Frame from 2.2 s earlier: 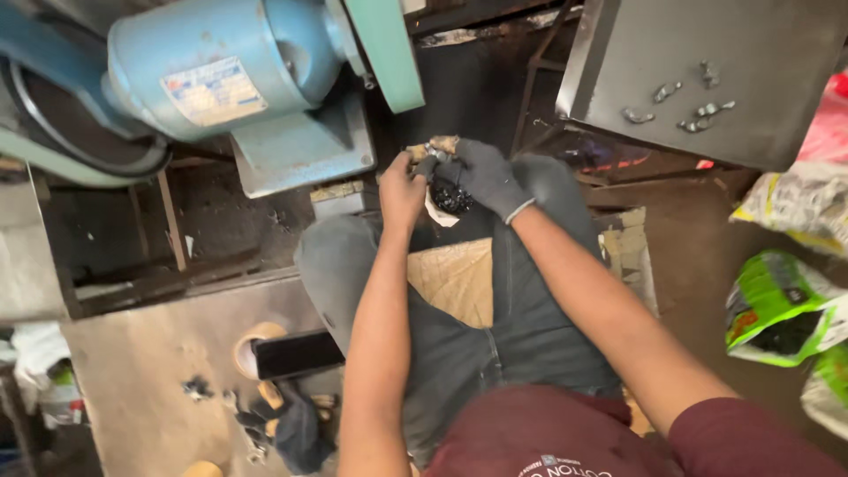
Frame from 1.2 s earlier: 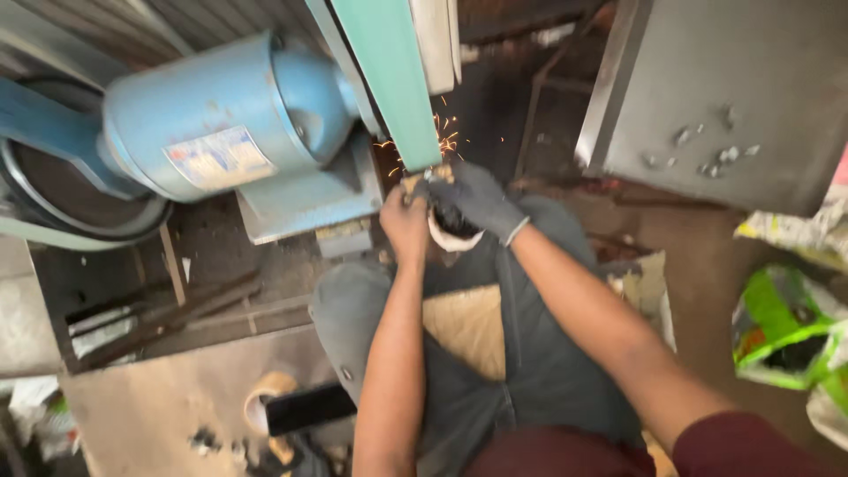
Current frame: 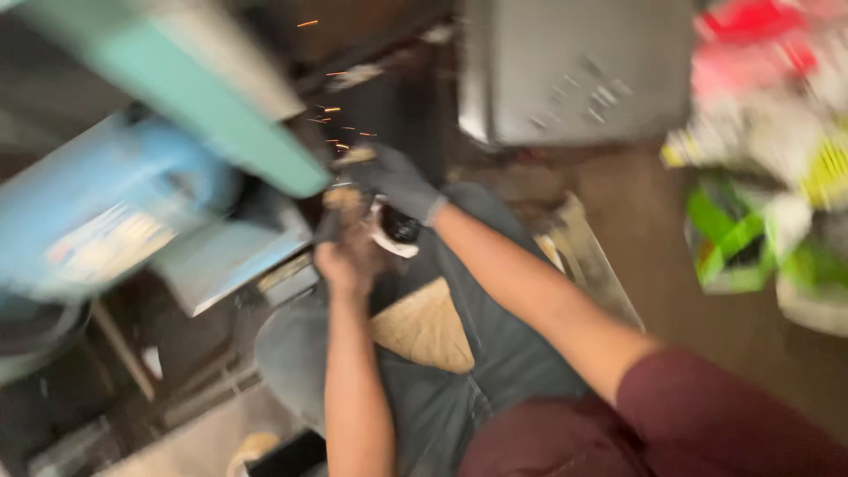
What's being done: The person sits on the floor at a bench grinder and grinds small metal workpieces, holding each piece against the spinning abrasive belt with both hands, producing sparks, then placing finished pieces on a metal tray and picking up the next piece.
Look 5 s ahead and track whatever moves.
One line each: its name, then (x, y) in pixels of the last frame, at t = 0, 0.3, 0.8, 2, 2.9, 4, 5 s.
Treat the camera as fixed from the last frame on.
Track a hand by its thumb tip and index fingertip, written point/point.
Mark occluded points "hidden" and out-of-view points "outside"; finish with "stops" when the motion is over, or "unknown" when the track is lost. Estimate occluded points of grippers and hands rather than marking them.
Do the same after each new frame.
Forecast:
small metal workpiece: (562, 90) (562, 90) (391, 190) (346, 191) (363, 207) stops
left hand: (330, 224)/(343, 197) (376, 232)/(369, 219) (379, 212)/(379, 202) (337, 224)/(341, 198) (358, 228)/(352, 219) (351, 230)/(343, 209) (345, 216)/(346, 205)
right hand: (355, 170)/(351, 162) (496, 95)/(507, 84) (408, 191)/(405, 176) (342, 207)/(351, 206) (371, 223)/(367, 202) (373, 224)/(377, 215) (365, 208)/(362, 190)

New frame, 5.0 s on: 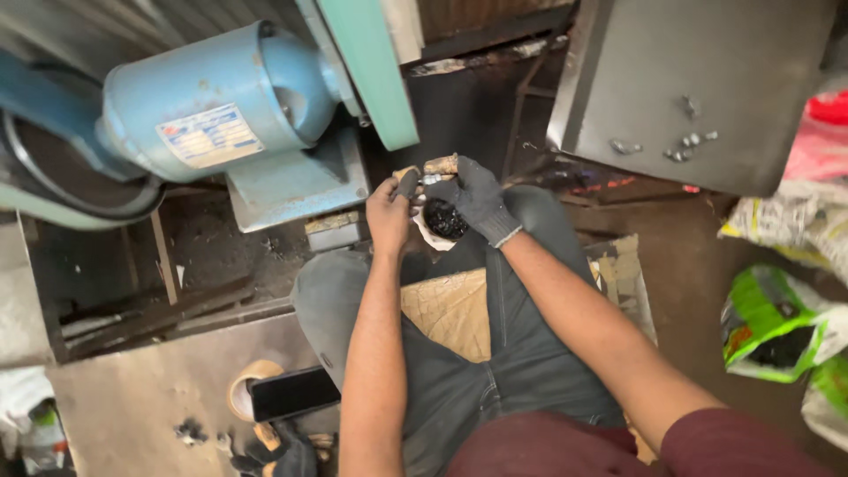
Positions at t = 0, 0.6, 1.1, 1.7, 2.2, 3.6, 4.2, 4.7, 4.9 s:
small metal workpiece: (431, 179) (423, 149) hidden hidden hidden hidden hidden hidden hidden
small metal workpiece: (690, 106) (690, 106) (687, 91) hidden hidden (414, 166) (436, 182) (421, 153) (426, 148)
left hand: (405, 187)/(409, 178) (394, 182)/(411, 164) (445, 219)/(446, 195) (443, 218)/(448, 188) (427, 227)/(416, 175) (405, 194)/(411, 174) (418, 197)/(419, 194) (401, 179)/(415, 158) (402, 175)/(419, 159)
right hand: (430, 181)/(432, 165) (433, 137)/(432, 133) (672, 94)/(690, 81) (455, 210)/(447, 179) (448, 234)/(445, 224) (419, 182)/(418, 180) (437, 192)/(430, 174) (429, 135)/(424, 135) (436, 147)/(428, 140)

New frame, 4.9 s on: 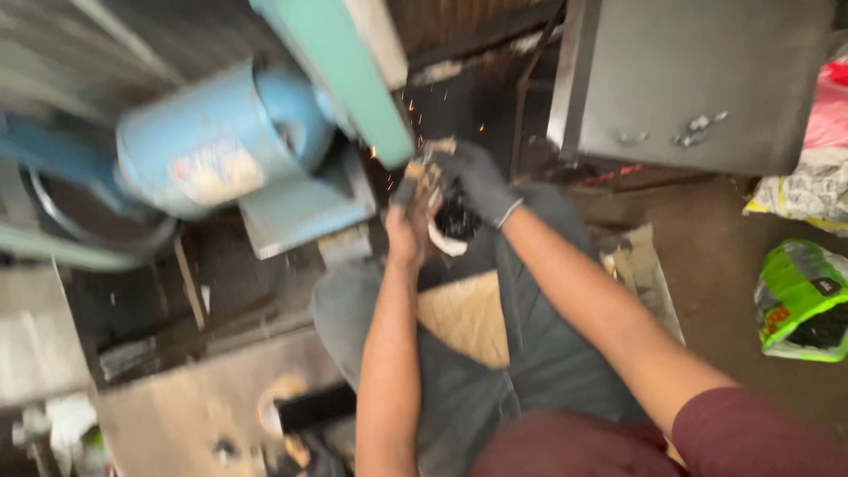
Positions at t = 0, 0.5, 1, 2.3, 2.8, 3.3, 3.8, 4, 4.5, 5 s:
small metal workpiece: (427, 158) (430, 192) (414, 173) hidden hidden hidden hidden hidden hidden hidden
small metal workpiece: (631, 136) (631, 136) (631, 136) hidden (477, 185) (446, 214) (418, 170) (418, 166) (414, 173) (439, 192)
left hand: (406, 186)/(421, 167) (411, 207)/(407, 191) (406, 194)/(402, 184) (430, 218)/(426, 197) (452, 208)/(454, 179) (439, 221)/(420, 194) (414, 205)/(418, 185) (407, 194)/(415, 174) (417, 197)/(420, 178) (423, 207)/(426, 204)
right hand: (436, 155)/(428, 149) (435, 208)/(439, 207) (423, 185)/(427, 180) (590, 131)/(597, 110) (496, 183)/(494, 163) (449, 229)/(449, 222) (411, 184)/(419, 190) (412, 178)/(418, 179) (417, 186)/(416, 185) (436, 201)/(430, 186)

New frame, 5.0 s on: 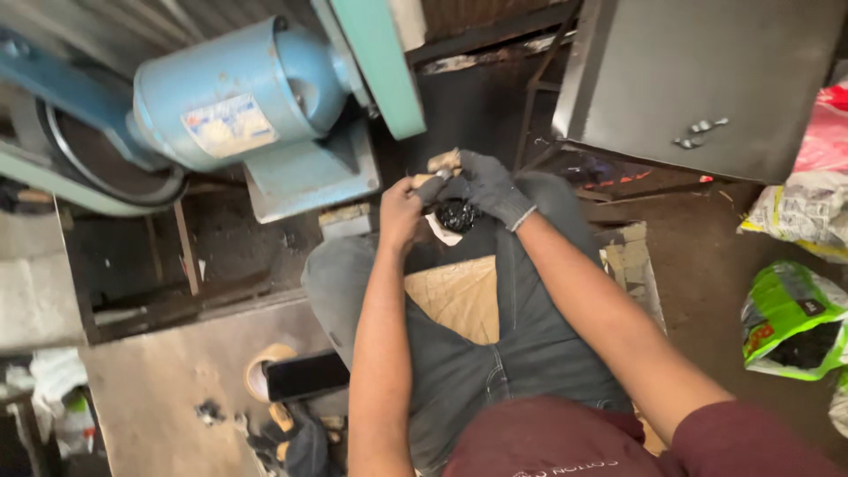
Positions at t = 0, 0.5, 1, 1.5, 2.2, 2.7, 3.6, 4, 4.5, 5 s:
small metal workpiece: (444, 174) (432, 142) (435, 173) (418, 152) (443, 166) (430, 136) hidden hidden hidden hidden
small metal workpiece: (706, 126) (706, 126) (706, 126) (706, 126) (706, 126) (706, 126) (474, 179) (443, 188) (422, 152) (433, 169)
left hand: (426, 191)/(430, 188) (415, 172)/(426, 156) (425, 192)/(420, 172) (411, 173)/(405, 166) (421, 175)/(426, 169) (400, 171)/(419, 155) (444, 188)/(444, 176) (427, 206)/(412, 168) (413, 188)/(418, 171) (422, 196)/(421, 173)
right hand: (439, 183)/(435, 167) (440, 129)/(431, 130) (440, 191)/(439, 173) (424, 160)/(426, 156) (443, 164)/(445, 150) (439, 129)/(435, 122) (477, 181)/(479, 160) (446, 208)/(444, 195) (418, 161)/(425, 171) (431, 185)/(439, 180)

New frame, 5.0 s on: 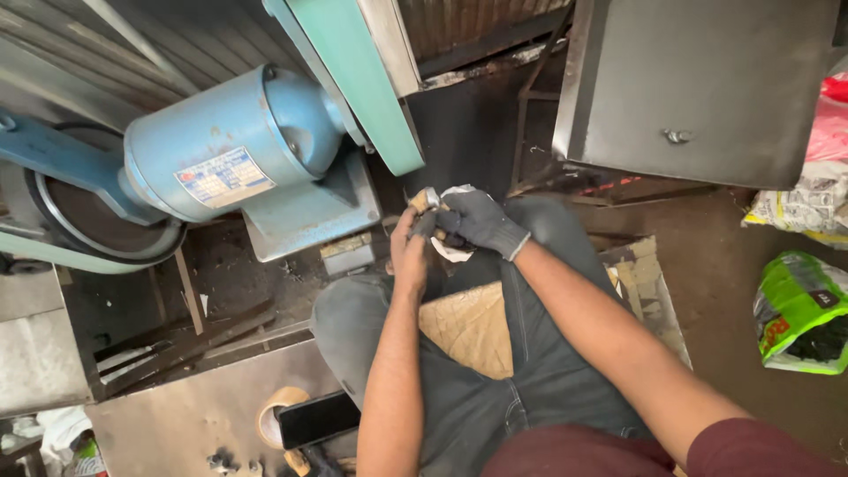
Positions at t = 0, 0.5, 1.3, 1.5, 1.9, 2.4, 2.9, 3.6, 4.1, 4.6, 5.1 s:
small metal workpiece: (432, 197) (423, 188) (433, 169) (434, 190) (433, 196) (421, 182) (444, 191) hidden hidden hidden hidden
small metal workpiece: (676, 136) (676, 136) (676, 136) (676, 136) (676, 136) (676, 136) (676, 136) (676, 136) (656, 131) (545, 165) (434, 200)
left hand: (423, 223)/(420, 199) (423, 213)/(417, 195) (411, 190)/(427, 170) (423, 209)/(418, 187) (416, 213)/(412, 196) (415, 201)/(411, 192) (418, 203)/(425, 195) (417, 218)/(415, 197) (474, 228)/(481, 200) (442, 203)/(425, 195) (419, 212)/(410, 192)
right hand: (432, 213)/(439, 206) (425, 213)/(428, 194) (437, 151)/(432, 150) (444, 194)/(437, 176) (438, 208)/(442, 200) (430, 193)/(435, 196) (441, 195)/(441, 178) (494, 149)/(495, 133) (641, 129)/(651, 117) (453, 227)/(450, 208) (445, 226)/(442, 223)

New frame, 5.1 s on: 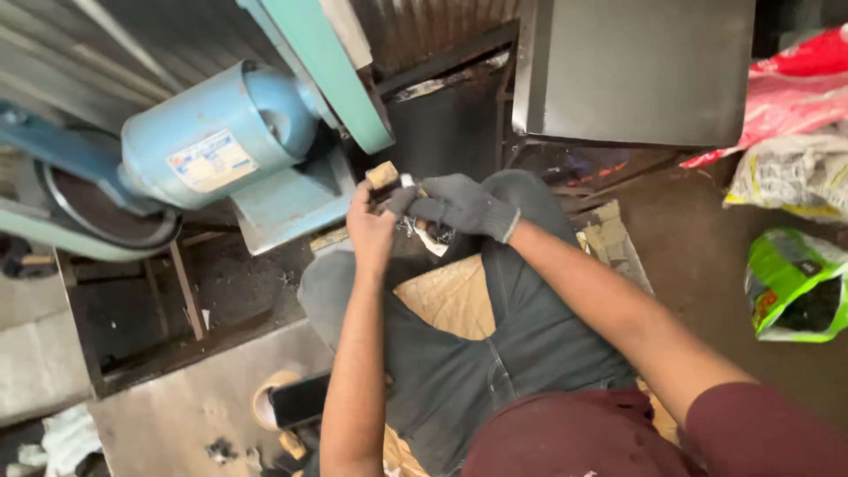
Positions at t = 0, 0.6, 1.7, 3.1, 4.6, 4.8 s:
small metal workpiece: (407, 182) (403, 167) (414, 190) (392, 174) (423, 199) hidden
left hand: (398, 199)/(389, 182) (393, 198)/(398, 175) (400, 203)/(400, 205) (390, 192)/(385, 186) (412, 217)/(403, 196) (401, 218)/(393, 200)
right hand: (419, 206)/(418, 206) (397, 179)/(407, 184) (417, 190)/(408, 177) (400, 181)/(403, 177) (433, 190)/(436, 167) (418, 234)/(418, 234)

